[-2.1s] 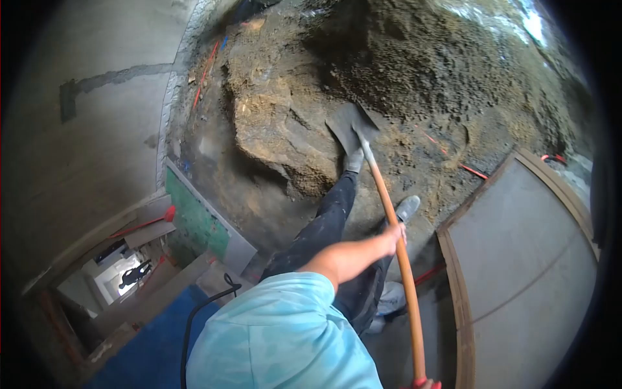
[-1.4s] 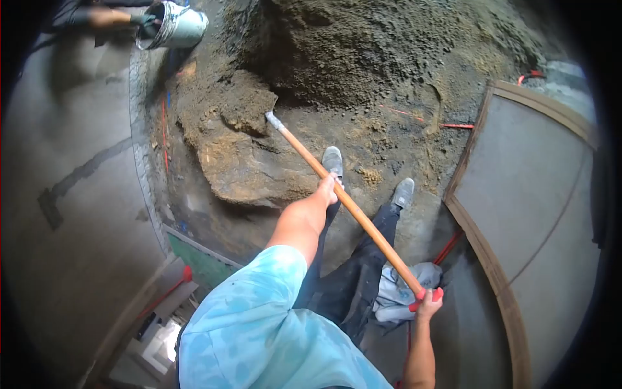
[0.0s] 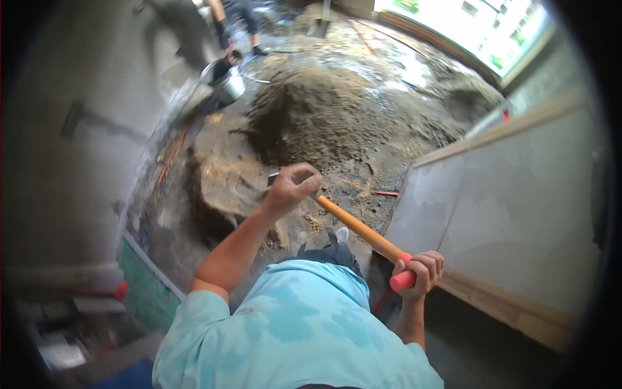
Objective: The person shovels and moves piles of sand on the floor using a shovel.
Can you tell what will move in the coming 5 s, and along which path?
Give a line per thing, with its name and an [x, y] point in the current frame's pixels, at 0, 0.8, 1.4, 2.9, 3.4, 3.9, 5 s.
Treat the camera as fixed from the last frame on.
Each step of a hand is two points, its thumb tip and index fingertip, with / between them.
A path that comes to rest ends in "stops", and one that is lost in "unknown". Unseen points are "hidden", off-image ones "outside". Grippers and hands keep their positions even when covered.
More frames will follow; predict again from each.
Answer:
wooden-handled shovel with red grip: [335, 211] [178, 269] hidden [243, 222] [211, 273] [194, 304] [313, 213]
right hand: [407, 259]/[416, 265] [262, 283]/[266, 289] [265, 282]/[270, 285] [283, 164]/[303, 151] unknown

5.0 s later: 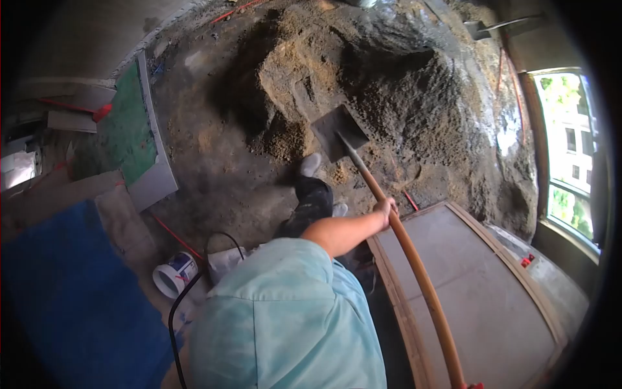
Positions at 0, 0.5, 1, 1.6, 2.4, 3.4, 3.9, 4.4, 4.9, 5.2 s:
wooden-handled shovel with red grip: [395, 222] [339, 159] [332, 194] [391, 157] [348, 257] [332, 185] [364, 195] [357, 236] [327, 173] [327, 176]
left hand: [394, 201]/[392, 204] [327, 143]/[325, 145] [328, 175]/[326, 175] [405, 139]/[402, 140] [348, 256]/[346, 257] [340, 184]/[335, 183] [364, 176]/[362, 179] [362, 246]/[361, 247] [326, 171]/[326, 171] [332, 182]/[331, 183]
right hand: outside/[470, 388] [428, 264]/[426, 266] [373, 313]/[371, 315] [362, 280]/[356, 282] [382, 358]/[381, 359] [324, 301]/[320, 300] [366, 300]/[366, 300] [387, 358]/[387, 360] [340, 296]/[338, 298] [320, 310]/[317, 310]

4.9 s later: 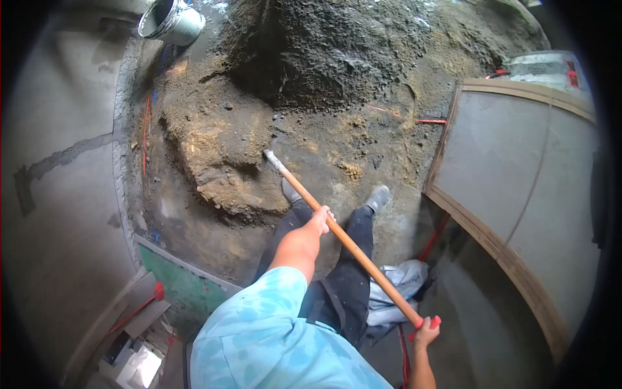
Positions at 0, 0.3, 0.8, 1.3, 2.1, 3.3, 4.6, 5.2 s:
wooden-handled shovel with red grip: [327, 220] [331, 220] [336, 158] [395, 216] [282, 179] [354, 196] [296, 208] [295, 151]
left hand: [328, 208]/[328, 210] [342, 217]/[341, 220] [343, 142]/[342, 143] [404, 211]/[402, 215] [289, 172]/[288, 174] [351, 176]/[345, 186] [296, 197]/[294, 199] [279, 123]/[278, 127]
right hand: [428, 318]/[428, 320] [427, 321]/[425, 322] [439, 258]/[437, 259] [497, 329]/[503, 324] [378, 300]/[380, 299] [492, 322]/[492, 321] [421, 306]/[421, 305] [434, 264]/[433, 265]

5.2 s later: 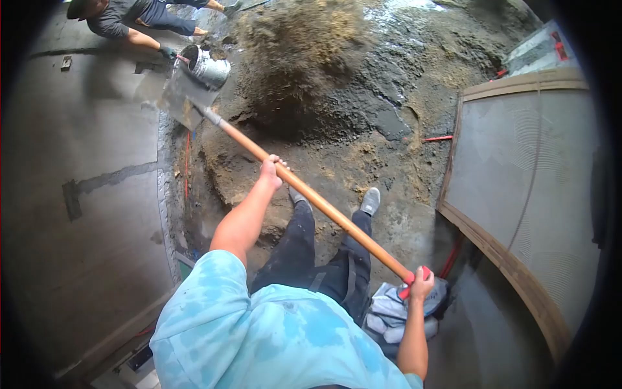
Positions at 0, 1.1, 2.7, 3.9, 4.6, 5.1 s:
wooden-handled shovel with red grip: [288, 176] [277, 202] hidden [320, 223] [334, 228] [331, 208]
left hand: [279, 157]/[278, 159] [282, 192]/[279, 194] unknown
right hand: [420, 270]/[422, 271] [354, 272]/[355, 276] unknown

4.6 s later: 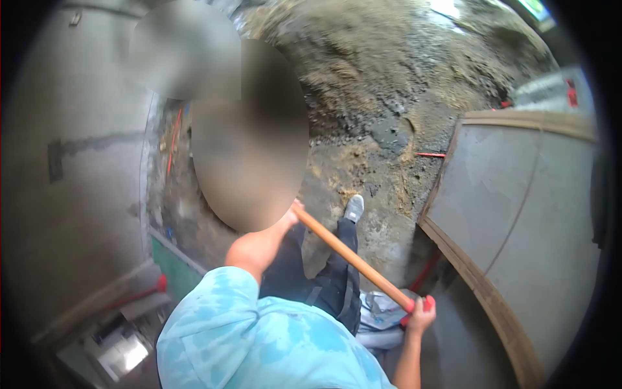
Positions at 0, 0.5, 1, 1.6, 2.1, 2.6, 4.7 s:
wooden-handled shovel with red grip: [316, 227] [314, 205] [268, 226] [288, 198] [300, 222] [362, 268] [353, 256]
left hand: [296, 193]/[292, 198] [320, 199]/[319, 203] [272, 214]/[270, 217] [296, 199]/[294, 199] [301, 206]/[299, 212] [368, 263]/[368, 266] [364, 254]/[364, 257]
right hand: [421, 299]/[425, 297] [456, 282]/[467, 278] [349, 295]/[351, 297] [378, 306]/[375, 308] [415, 311]/[420, 308] [473, 358]/[488, 352] [473, 357]/[486, 353]

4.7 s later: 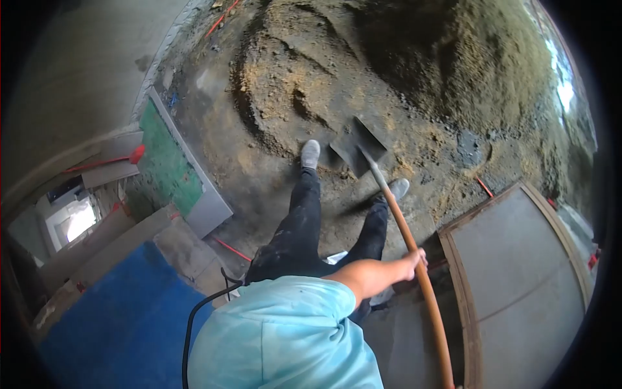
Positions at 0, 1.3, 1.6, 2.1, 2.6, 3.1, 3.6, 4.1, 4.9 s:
wooden-handled shovel with red grip: [413, 249] [334, 140] [304, 266] [311, 277] [260, 308] [265, 319] [314, 314] [336, 279] [329, 274]
left hand: [425, 255]/[424, 257] [347, 154]/[344, 153] [322, 248]/[317, 238] [282, 317]/[287, 307] [262, 274]/[261, 263] [286, 270]/[284, 269] [318, 317]/[316, 317] [353, 241]/[351, 237] [323, 281]/[321, 275]
right hand: outside/[466, 388] [321, 281]/[309, 278] [333, 345]/[336, 333] [319, 348]/[323, 348] [276, 372]/[284, 373] outside outside [304, 366]/[307, 364] [251, 375]/[248, 374]

